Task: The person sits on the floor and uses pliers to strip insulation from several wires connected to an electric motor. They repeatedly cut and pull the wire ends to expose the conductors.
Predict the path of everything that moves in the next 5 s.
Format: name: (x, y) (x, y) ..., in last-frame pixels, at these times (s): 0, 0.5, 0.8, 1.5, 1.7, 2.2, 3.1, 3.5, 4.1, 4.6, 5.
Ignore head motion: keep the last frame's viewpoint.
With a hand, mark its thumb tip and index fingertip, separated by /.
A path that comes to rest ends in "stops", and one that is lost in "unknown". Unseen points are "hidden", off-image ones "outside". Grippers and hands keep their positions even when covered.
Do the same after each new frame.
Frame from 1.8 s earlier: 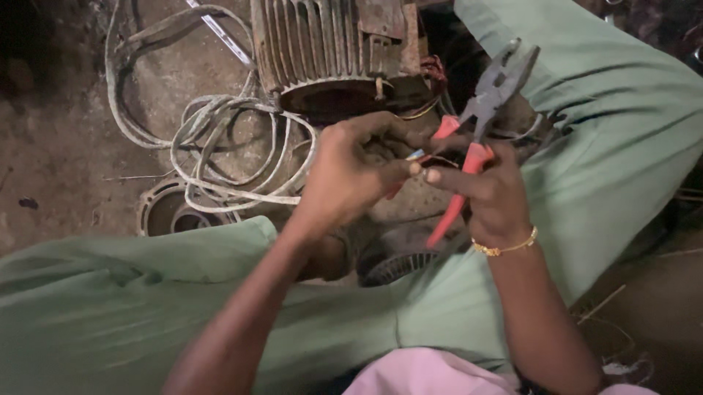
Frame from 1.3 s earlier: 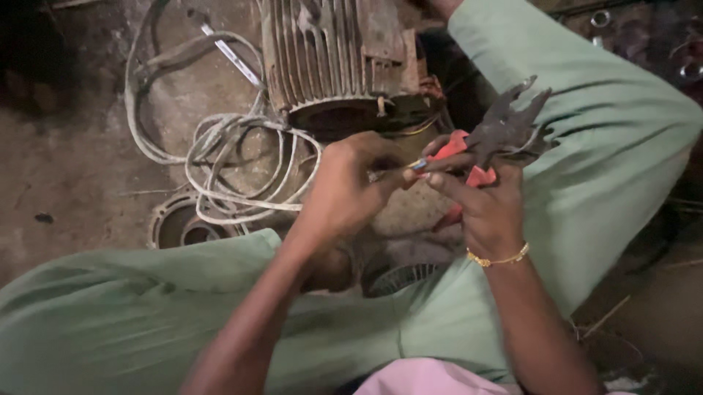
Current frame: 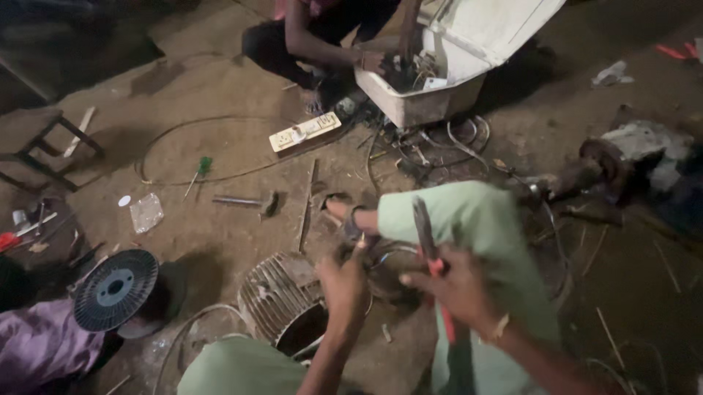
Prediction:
red-handled pliers: (434, 261) (387, 255) (366, 268) (404, 252) (400, 300) (416, 362) (369, 324) stops
cable with red, blue and yellow wires: (360, 247) (349, 271) (348, 290) (331, 278) (335, 288) (337, 296) (322, 290) (319, 293) (330, 291) (319, 289) (327, 290)
left hand: (361, 243)/(361, 246) (348, 266)/(347, 259) (341, 312)/(345, 303) (330, 285)/(329, 281) (342, 288)/(337, 286) (364, 307)/(343, 287) (347, 288)/(329, 275) (342, 286)/(322, 280) (353, 285)/(338, 281) (342, 282)/(327, 277) (348, 280)/(332, 276)
right hand: (406, 280)/(414, 269) (369, 277)/(372, 263) (353, 294)/(353, 284) (401, 271)/(414, 262) (413, 318)/(405, 309) (414, 349)/(406, 339) (378, 280)/(381, 276) (397, 304)/(385, 287) (380, 309)/(392, 276) (387, 286)/(379, 258) (386, 283)/(385, 269)

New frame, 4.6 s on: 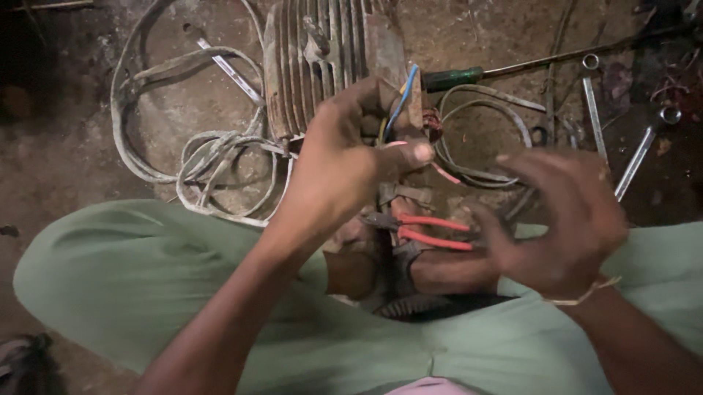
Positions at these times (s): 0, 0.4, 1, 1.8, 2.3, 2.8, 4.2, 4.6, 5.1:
red-handled pliers: (410, 226) (410, 226) (410, 226) (409, 224) (401, 231) (370, 212) (451, 186) (456, 191) (496, 172)
cable with red, blue and yellow wires: (384, 134) (392, 142) (382, 130) (400, 127) (419, 123) (370, 143) (404, 153) (410, 153) (375, 145)
left hand: (425, 154)/(410, 127) (433, 158)/(418, 132) (425, 143)/(411, 119) (440, 131)/(416, 122) (413, 128)/(422, 129) (367, 146)/(369, 154) (407, 160)/(406, 150) (409, 164)/(411, 149) (371, 152)/(370, 139)
right hand: (471, 203)/(504, 166) (475, 201)/(494, 185) (457, 195)/(493, 171) (420, 239)/(416, 196) (401, 253)/(409, 232) (360, 236)/(361, 204) (456, 239)/(454, 232) (462, 249)/(464, 241) (496, 194)/(492, 162)

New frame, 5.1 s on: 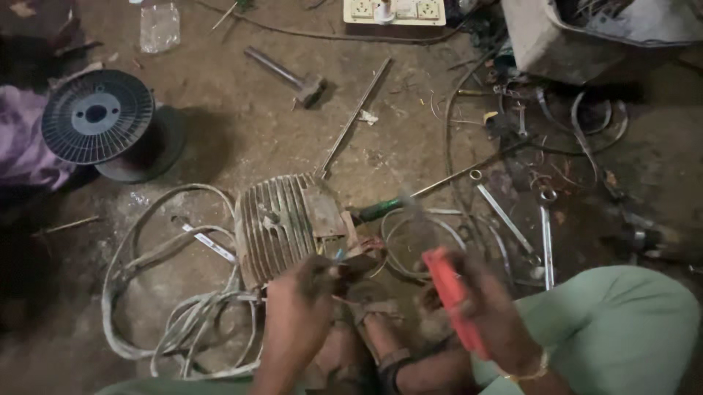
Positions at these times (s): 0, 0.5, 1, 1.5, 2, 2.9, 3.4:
red-handled pliers: (439, 266) (413, 260) (417, 238) (409, 278) (415, 296) stops
cable with red, blue and yellow wires: (333, 269) (327, 271) (330, 275) (359, 272) (364, 277) (364, 272) (362, 269)
left hand: (330, 275)/(328, 265) (329, 280)/(325, 278) (331, 274)/(330, 277) (352, 283)/(355, 272) (361, 289)/(362, 277) (362, 289)/(362, 280) (361, 282)/(363, 270)
right hand: (443, 283)/(435, 258) (419, 283)/(419, 273) (419, 272)/(411, 244) (418, 322)/(406, 289) (427, 343)/(411, 304) (426, 337)/(410, 309) (417, 326)/(414, 319)

